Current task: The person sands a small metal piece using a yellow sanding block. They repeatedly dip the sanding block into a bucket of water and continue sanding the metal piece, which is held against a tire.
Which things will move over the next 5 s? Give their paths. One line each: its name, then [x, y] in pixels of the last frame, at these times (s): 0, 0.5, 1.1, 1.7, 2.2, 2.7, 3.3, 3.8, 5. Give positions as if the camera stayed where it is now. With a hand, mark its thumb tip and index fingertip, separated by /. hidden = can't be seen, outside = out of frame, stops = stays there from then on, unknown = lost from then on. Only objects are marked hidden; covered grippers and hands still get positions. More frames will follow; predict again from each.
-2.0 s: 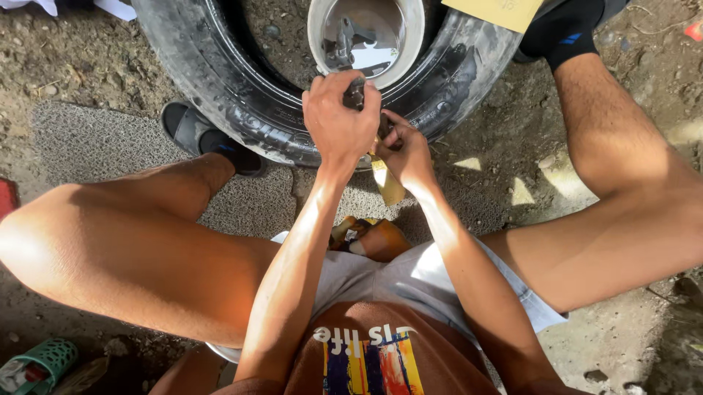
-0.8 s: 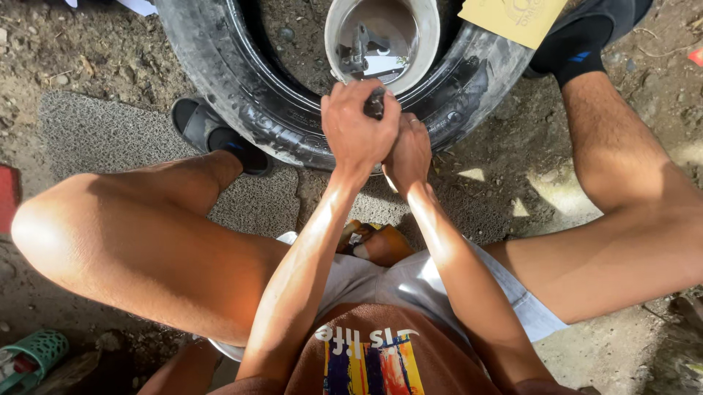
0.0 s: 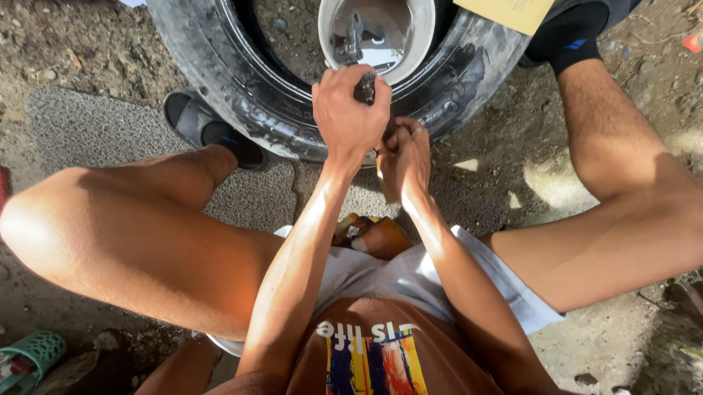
dark metal bracket: [371, 101] [371, 99] [370, 97] [369, 99] [369, 98] [367, 103] [340, 115] [334, 116] [356, 155]
folded yellow and black sandpaper: [386, 176] [385, 167] [383, 167] [383, 166] [386, 163] [433, 120] [427, 114] [419, 109] [415, 104]
left hand: [382, 79]/[374, 72] [383, 78]/[374, 74] [383, 79]/[373, 70] [382, 80]/[375, 74] [382, 79]/[375, 73] [374, 75]/[366, 69] [317, 68]/[313, 69] [275, 73]/[284, 72] [337, 94]/[342, 104]
right hand: [386, 145]/[393, 137] [383, 130]/[391, 120] [382, 118]/[388, 107] [383, 132]/[387, 117] [377, 101]/[387, 97] [431, 84]/[440, 95] [428, 104]/[426, 88] [423, 118]/[415, 92] [421, 105]/[413, 111]

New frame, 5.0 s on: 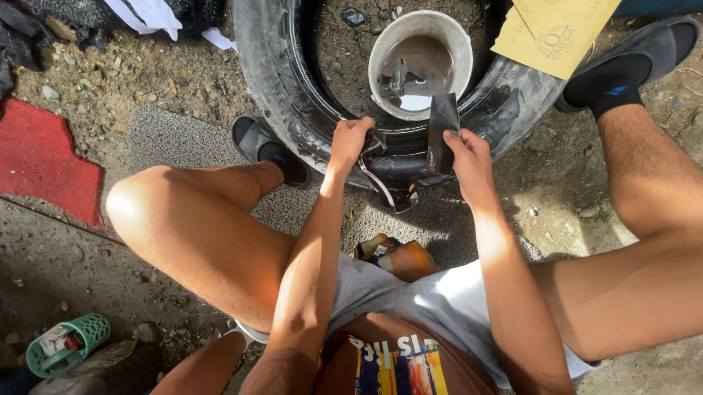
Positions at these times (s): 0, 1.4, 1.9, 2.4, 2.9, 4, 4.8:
dark metal bracket: [384, 173] [388, 137] [374, 143] [385, 159] [391, 159] [394, 146] [393, 143]
folded yellow and black sandpaper: [443, 132] [416, 44] [389, 50] [404, 82] [425, 132] [414, 128] [411, 129]
left hand: [372, 118]/[376, 128] [359, 100]/[380, 98] [349, 101]/[364, 98] [388, 148]/[370, 110] [400, 158]/[393, 119] [406, 144]/[394, 118] [404, 145]/[393, 122]
right hand: [448, 133]/[441, 138] [418, 41]/[427, 42] [381, 41]/[380, 59] [406, 78]/[396, 83] [419, 121]/[417, 121] [409, 119]/[416, 118] [407, 116]/[415, 117]

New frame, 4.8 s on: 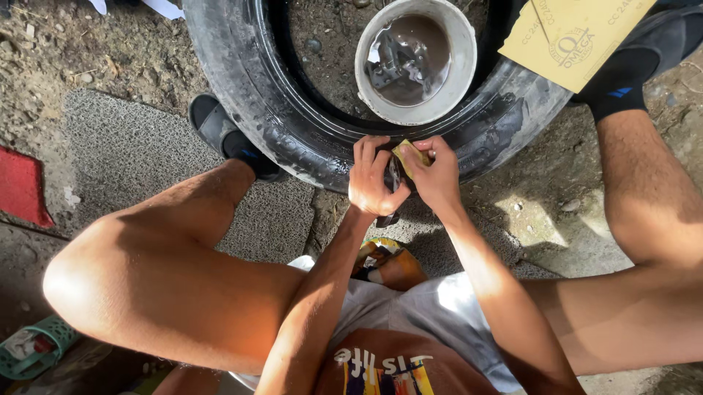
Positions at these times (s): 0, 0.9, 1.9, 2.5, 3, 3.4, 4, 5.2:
folded yellow and black sandpaper: [409, 156] [408, 163] [412, 177] [412, 176] [410, 178] [413, 177] [413, 176] [427, 151]
right hand: [405, 142]/[414, 142] [406, 143]/[411, 145] [405, 153]/[403, 148] [406, 152]/[403, 147] [405, 149]/[403, 147] [406, 152]/[404, 149] [404, 151]/[403, 146] [427, 139]/[430, 135]

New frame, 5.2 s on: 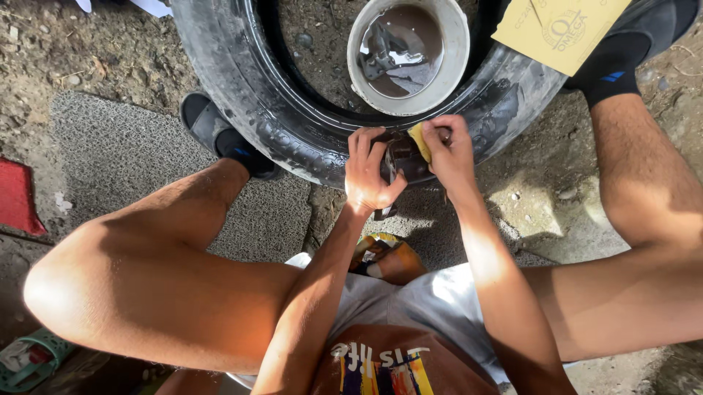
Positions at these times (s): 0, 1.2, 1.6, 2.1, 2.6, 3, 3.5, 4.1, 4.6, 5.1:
dark metal bracket: [394, 167] [386, 167] [387, 168] [386, 169] [387, 168] [389, 167] [388, 168] [396, 166] [384, 177] [382, 198]
folded yellow and black sandpaper: [423, 140] [390, 133] [393, 145] [392, 135] [391, 141] [394, 137] [393, 143] [432, 126] [417, 134] [446, 132]
left hand: [401, 173]/[390, 146] [400, 165]/[387, 142] [401, 167]/[388, 145] [402, 168]/[387, 147] [403, 165]/[387, 146] [403, 171]/[389, 145] [400, 167]/[389, 146] [405, 172]/[388, 150] [352, 136]/[366, 123] [388, 170]/[398, 140]
right hand: [423, 128]/[426, 124] [398, 153]/[398, 126] [402, 155]/[402, 125] [401, 150]/[400, 131] [400, 149]/[397, 130] [401, 148]/[399, 125] [403, 156]/[402, 133] [448, 128]/[430, 123] [424, 143]/[419, 121] [457, 130]/[437, 133]

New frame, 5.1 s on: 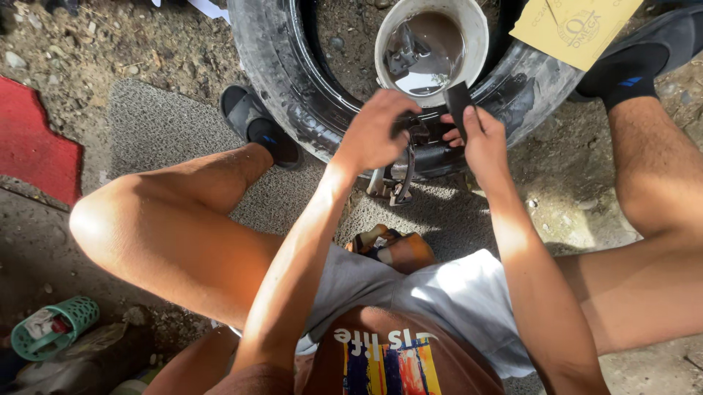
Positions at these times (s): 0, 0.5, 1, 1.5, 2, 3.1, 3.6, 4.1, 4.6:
dark metal bracket: [395, 165] [396, 154] [394, 184] [362, 48] [357, 53] [395, 153] stops
folded yellow and black sandpaper: [459, 110] [481, 117] [474, 96] [417, 45] [429, 42] [428, 138] [414, 137] hidden hidden
left hand: [403, 138]/[413, 110] [419, 180]/[448, 152] [383, 167]/[388, 154] [333, 71]/[359, 62] [336, 77]/[352, 78] [400, 135]/[383, 134] [397, 124]/[393, 107] [407, 129]/[395, 109] [407, 127]/[395, 110]
right hand: [469, 107]/[451, 112] [488, 114]/[473, 116] [477, 93]/[465, 98] [420, 58]/[425, 59] [416, 25]/[409, 48] [425, 150]/[427, 126] [405, 154]/[405, 135] [405, 164]/[406, 133] [410, 156]/[414, 126]

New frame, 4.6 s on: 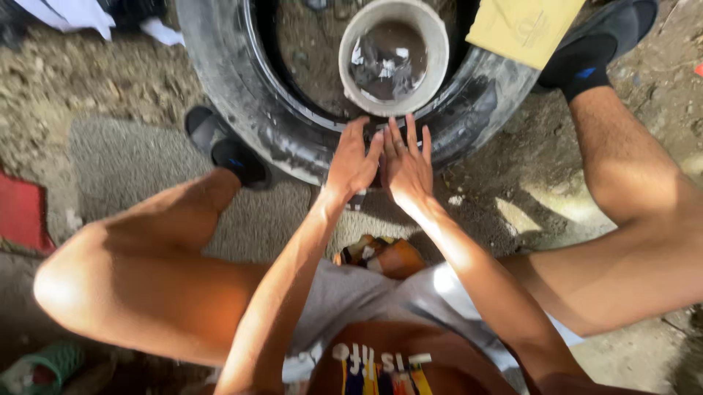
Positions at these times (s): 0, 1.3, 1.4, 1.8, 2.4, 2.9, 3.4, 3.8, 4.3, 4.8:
folded yellow and black sandpaper: hidden hidden hidden hidden hidden [426, 118] [391, 145] [404, 152] [387, 162] [393, 151]
right hand: [386, 164]/[386, 134] [390, 171]/[384, 136] [386, 168]/[387, 134] [387, 170]/[382, 142] [381, 166]/[375, 135] [424, 122]/[426, 105] [386, 151]/[389, 127] [401, 125]/[401, 127] [384, 137]/[388, 136] [393, 130]/[398, 126]

